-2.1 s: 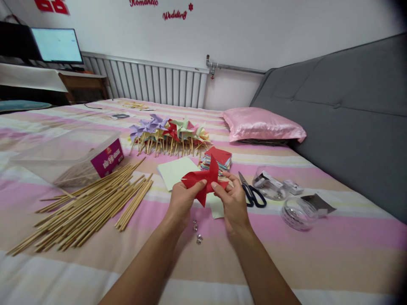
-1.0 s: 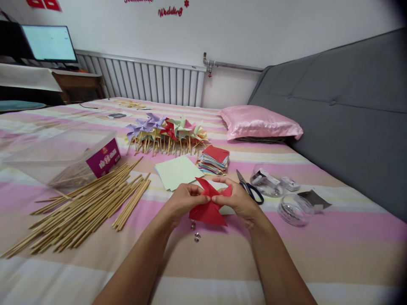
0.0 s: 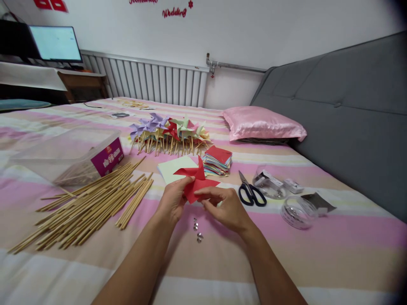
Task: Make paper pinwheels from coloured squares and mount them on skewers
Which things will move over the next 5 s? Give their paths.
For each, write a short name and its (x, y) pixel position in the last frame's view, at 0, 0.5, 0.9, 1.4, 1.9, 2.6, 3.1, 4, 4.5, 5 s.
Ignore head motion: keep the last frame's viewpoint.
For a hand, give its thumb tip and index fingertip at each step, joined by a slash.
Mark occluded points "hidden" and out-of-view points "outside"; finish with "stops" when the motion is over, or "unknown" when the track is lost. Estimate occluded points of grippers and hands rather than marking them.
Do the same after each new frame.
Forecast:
red paper pinwheel: (199, 180) (201, 179) (203, 176) (207, 176) (210, 176) (197, 174) (188, 173) (191, 174) stops
left hand: (196, 178)/(193, 179) (199, 178)/(196, 183) (202, 177)/(199, 181) (207, 178)/(205, 183) (212, 181)/(210, 182) (196, 175)/(193, 179) (186, 174)/(184, 176) (191, 176)/(188, 180) stops
right hand: (204, 202)/(193, 193) (200, 196)/(197, 194) (205, 184)/(203, 187) (209, 181)/(209, 186) (211, 180)/(212, 189) (218, 177)/(218, 181) (195, 234)/(190, 221) (202, 216)/(194, 215) (205, 205)/(200, 205) (201, 213)/(197, 216)

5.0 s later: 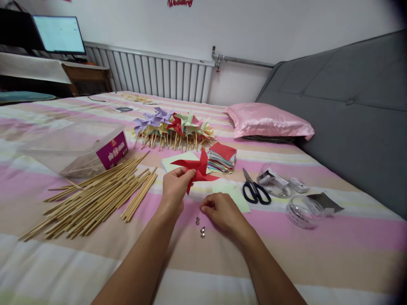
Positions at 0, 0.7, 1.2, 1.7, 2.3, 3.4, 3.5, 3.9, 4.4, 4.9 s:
red paper pinwheel: (198, 170) (199, 170) (198, 170) (199, 171) (200, 170) (213, 174) stops
silver thumbtack: (202, 208) (205, 208) (206, 207) (208, 206) (204, 213) (213, 179) (214, 179) (214, 179) (214, 179) hidden
left hand: (197, 171)/(193, 175) (198, 171)/(193, 176) (198, 171)/(193, 176) (198, 171)/(194, 176) (198, 171)/(194, 176) (217, 176)/(204, 185) (216, 176)/(204, 185) (217, 176)/(204, 185) (216, 177)/(211, 184) (217, 178)/(212, 183)
right hand: (205, 208)/(201, 212) (210, 202)/(203, 203) (210, 207)/(204, 206) (214, 201)/(207, 200) (208, 213)/(203, 216) (218, 179)/(216, 179) (218, 179)/(216, 180) (218, 179)/(216, 181) (218, 178)/(224, 178) (216, 179)/(214, 172)

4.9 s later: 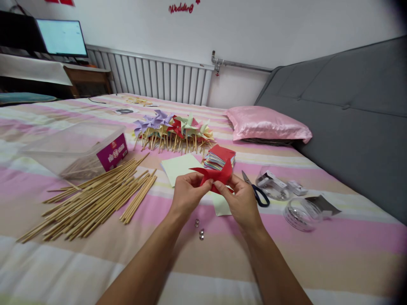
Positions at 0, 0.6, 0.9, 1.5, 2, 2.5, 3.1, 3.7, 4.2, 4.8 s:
red paper pinwheel: (215, 177) (215, 178) (216, 178) (217, 178) (217, 180) (219, 183) (219, 184) (218, 185) (218, 184) (226, 183)
left hand: (216, 180)/(211, 185) (216, 181)/(213, 186) (216, 181)/(214, 186) (217, 182)/(214, 188) (218, 182)/(213, 187) (221, 186)/(216, 189) (146, 184)/(144, 186) (143, 190)/(138, 185) unknown
right hand: (216, 181)/(213, 174) (216, 180)/(214, 173) (216, 180)/(215, 174) (218, 178)/(215, 174) (219, 179)/(215, 175) (217, 184)/(215, 180) (218, 184)/(217, 180) (217, 184)/(217, 179) (215, 185)/(216, 181) (226, 182)/(224, 174)

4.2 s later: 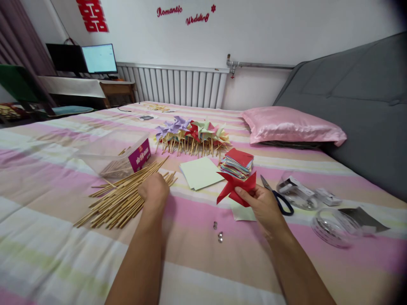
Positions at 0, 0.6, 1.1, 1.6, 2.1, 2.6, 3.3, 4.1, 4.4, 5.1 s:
red paper pinwheel: (237, 186) (246, 186) (257, 178) (260, 180) (256, 183) (230, 197) (228, 193) stops
wooden skewer: hidden (207, 171) (221, 188) (221, 171) (204, 165) (217, 182) (217, 188) stops
right hand: (235, 188)/(235, 183) (246, 184)/(244, 177) (255, 179)/(255, 174) (262, 179)/(260, 176) (252, 184)/(247, 177) (242, 192)/(232, 192) (243, 192)/(231, 189) (244, 191)/(232, 190) stops

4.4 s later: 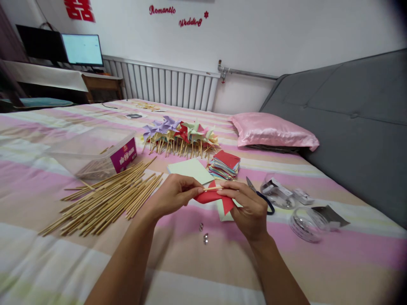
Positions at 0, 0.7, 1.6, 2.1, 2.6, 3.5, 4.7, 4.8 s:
red paper pinwheel: (214, 195) (214, 196) (214, 196) (216, 197) (231, 184) (224, 159) (227, 159) (227, 159)
wooden skewer: (203, 190) (204, 190) (203, 190) (202, 192) (206, 187) (205, 174) (208, 178) (208, 178)
left hand: (205, 190)/(204, 197) (205, 191)/(204, 199) (204, 190)/(203, 199) (202, 193)/(207, 197) (202, 191)/(209, 191) (204, 181)/(208, 185) (208, 182)/(212, 185) (208, 182)/(212, 185)
right hand: (230, 193)/(217, 192) (231, 193)/(218, 192) (232, 195)/(218, 193) (226, 194)/(224, 193) (231, 185)/(236, 178) (238, 180)/(232, 173) (228, 184)/(225, 175) (236, 182)/(234, 174)

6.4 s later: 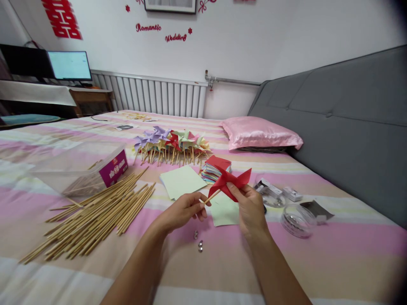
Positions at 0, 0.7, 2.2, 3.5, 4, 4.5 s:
red paper pinwheel: (229, 182) (227, 182) (144, 138) hidden (151, 138) (151, 138)
wooden skewer: (209, 198) (208, 197) (138, 153) hidden (145, 152) (145, 152)
left hand: (210, 204)/(211, 208) (205, 203)/(210, 202) (145, 156)/(140, 155) unknown
right hand: (230, 182)/(229, 180) (228, 183)/(229, 177) (218, 189)/(222, 184) (212, 193)/(216, 187) (218, 191)/(222, 185) (240, 186)/(242, 181)

